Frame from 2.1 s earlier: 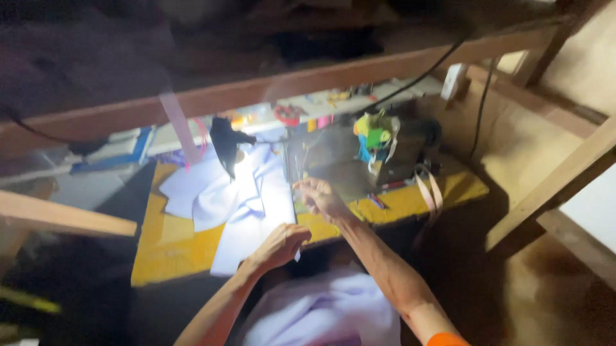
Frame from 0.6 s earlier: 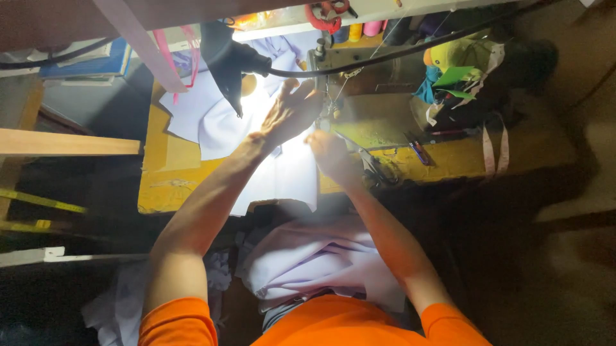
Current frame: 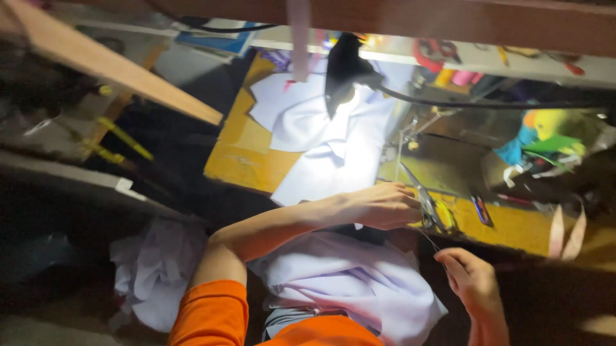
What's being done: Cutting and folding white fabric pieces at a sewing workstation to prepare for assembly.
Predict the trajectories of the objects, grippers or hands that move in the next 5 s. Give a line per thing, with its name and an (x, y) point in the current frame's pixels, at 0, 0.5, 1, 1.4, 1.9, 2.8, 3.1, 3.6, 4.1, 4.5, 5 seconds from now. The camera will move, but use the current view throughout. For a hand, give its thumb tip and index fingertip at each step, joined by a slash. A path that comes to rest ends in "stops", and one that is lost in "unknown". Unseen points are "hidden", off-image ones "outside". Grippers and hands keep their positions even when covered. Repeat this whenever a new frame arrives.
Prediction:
yellow-handled scissors: (430, 207) (430, 207) (424, 201) (441, 215) (455, 220) (425, 213) (445, 205) (452, 204) stops
white sewing thread: (428, 238) (427, 238) (388, 184) (382, 180) (380, 177) (380, 176) (382, 162) (382, 149) stops
left hand: (415, 221)/(407, 220) (384, 198)/(375, 205) (365, 189)/(360, 195) (362, 178)/(362, 182) (368, 175)/(371, 180) (374, 171)/(375, 173) (376, 166)/(379, 167) (375, 153)/(379, 152) (379, 151)/(382, 151) stops
right hand: (443, 258)/(436, 260) (465, 241)/(466, 237) (428, 220)/(438, 207) (445, 232)/(447, 204) (459, 240)/(456, 218) (434, 227)/(425, 202) (451, 220)/(453, 205) (397, 218)/(402, 205) (397, 182)/(397, 183) (391, 150)/(392, 151) (388, 151)/(386, 147)

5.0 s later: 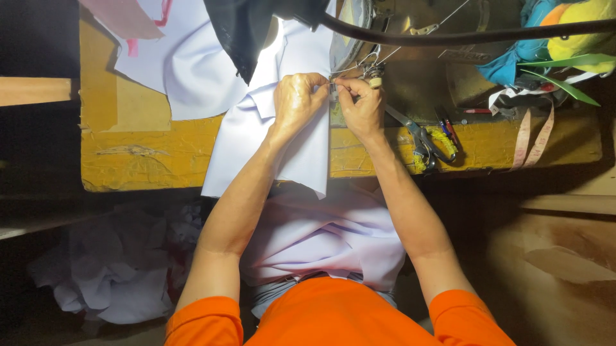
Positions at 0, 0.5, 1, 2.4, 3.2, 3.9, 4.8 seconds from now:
white fabric piece with seam: (268, 111) (268, 111) (268, 111) (268, 111) (268, 111) (269, 115) (280, 115)
white sewing thread: (333, 83) (333, 82) (332, 81) (333, 80) (328, 65) hidden hidden
left hand: (326, 87)/(328, 89) (328, 85)/(329, 88) (327, 86)/(328, 88) (329, 85)/(330, 87) (322, 79)/(326, 70) (317, 111)/(308, 83) (326, 115)/(320, 84)
right hand: (338, 88)/(334, 83) (339, 87)/(334, 82) (339, 87)/(333, 82) (330, 87)/(337, 88) (342, 84)/(347, 93) (338, 142)/(348, 157) (351, 101)/(352, 96)

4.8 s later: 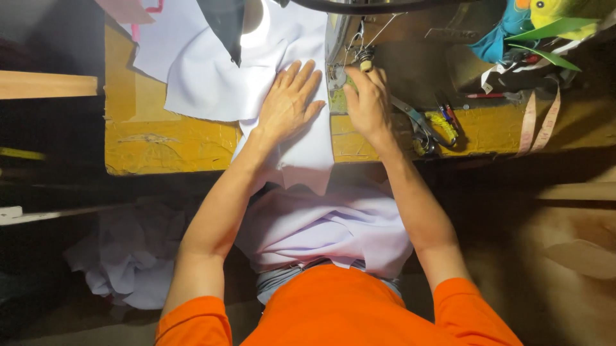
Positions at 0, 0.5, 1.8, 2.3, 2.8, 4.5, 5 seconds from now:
white fabric piece with seam: (279, 101) (281, 102) (291, 105) (288, 105) (286, 105) (277, 103) (274, 96)
left hand: (323, 101)/(318, 72) (325, 105)/(334, 84) (324, 86)/(328, 62) (320, 122)/(332, 104) (317, 112)/(331, 97) (318, 42)/(314, 48) (279, 39)/(277, 36)
right hand: (347, 87)/(347, 81) (346, 93)/(344, 105) (325, 120)/(330, 103) (323, 130)/(330, 117) (326, 129)/(330, 112) unknown

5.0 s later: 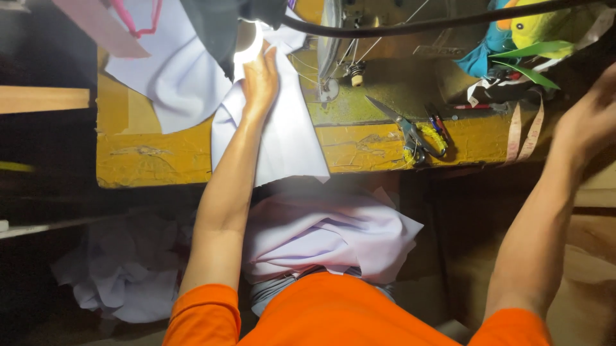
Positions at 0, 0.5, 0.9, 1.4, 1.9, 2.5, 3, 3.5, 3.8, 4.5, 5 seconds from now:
yellow-handled scissors: (410, 133) (405, 127) (359, 163) (304, 152) (308, 159) (311, 158) (309, 158) (309, 154) (306, 155) (308, 163) (293, 147)
white fabric piece with seam: (265, 106) (226, 116) (226, 123) (222, 122) (223, 120) (222, 120) (222, 120) (223, 118) (223, 118) (220, 113) (219, 113)
left hand: (269, 50)/(267, 47) (237, 83)/(237, 86) (235, 87)/(236, 92) (234, 85)/(236, 91) (261, 121)/(264, 108) (260, 120)/(262, 107) (261, 120)/(263, 108) (260, 120)/(263, 107) (264, 121)/(265, 120) (241, 129)/(241, 105) (243, 133)/(241, 101)

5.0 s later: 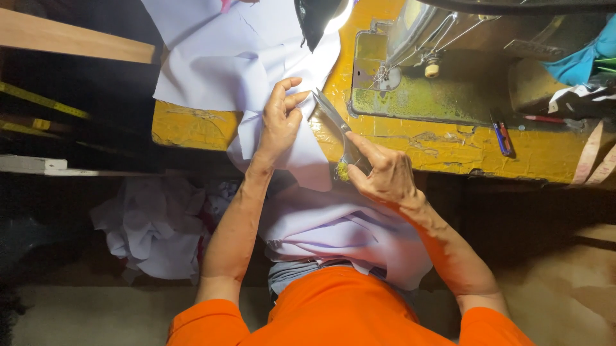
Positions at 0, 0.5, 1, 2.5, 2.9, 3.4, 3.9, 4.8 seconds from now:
yellow-handled scissors: (345, 136) (362, 140) (450, 122) (455, 127) stops
white fabric piece with seam: (274, 91) (274, 92) (278, 96) (309, 135) (309, 93) (279, 64) (279, 64) (294, 64)
white fabric panel: hidden hidden hidden (199, 32) (199, 32) (189, 11) (186, 13) (50, 208)
left hand: (296, 115)/(300, 81) (297, 115)/(300, 83) (298, 78)/(282, 72) (273, 115)/(282, 109) (282, 34)/(283, 23) (199, 42)/(192, 21) (186, 47)/(185, 47) outside
right hand: (350, 167)/(347, 135) (372, 169)/(365, 142) (450, 150)/(456, 140) (376, 159)/(378, 142) (425, 212)/(423, 206) (403, 225)/(401, 219) (283, 159)/(278, 138) (279, 106)/(278, 56)

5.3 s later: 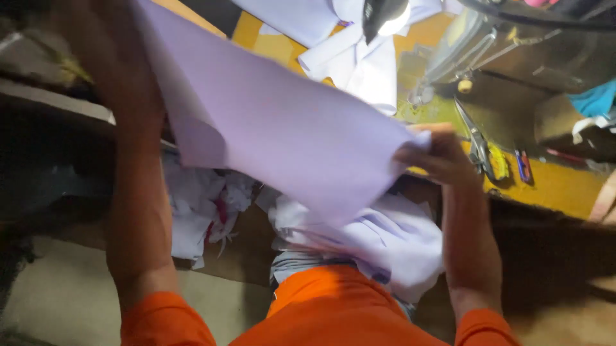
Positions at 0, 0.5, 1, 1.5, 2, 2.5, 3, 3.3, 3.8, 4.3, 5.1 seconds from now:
white fabric piece with seam: (356, 65) (356, 65) (356, 65) (356, 65) (356, 65) (356, 65) (356, 65) (383, 47) (315, 21) (327, 31) (327, 31)
white fabric panel: (284, 130) (382, 105) (393, 93) (400, 93) (401, 91) (389, 110) (369, 114) (376, 105) (384, 93) (385, 102) (392, 95)
right hand: (393, 159)/(397, 156) (415, 122)/(424, 115) (413, 131)/(408, 120) (411, 129)/(405, 121) (411, 115)/(406, 118) (430, 110)/(424, 114) (422, 114)/(419, 118) (416, 141)/(407, 141) (417, 132)/(409, 135) (426, 101)/(423, 107) (392, 144)/(400, 138)

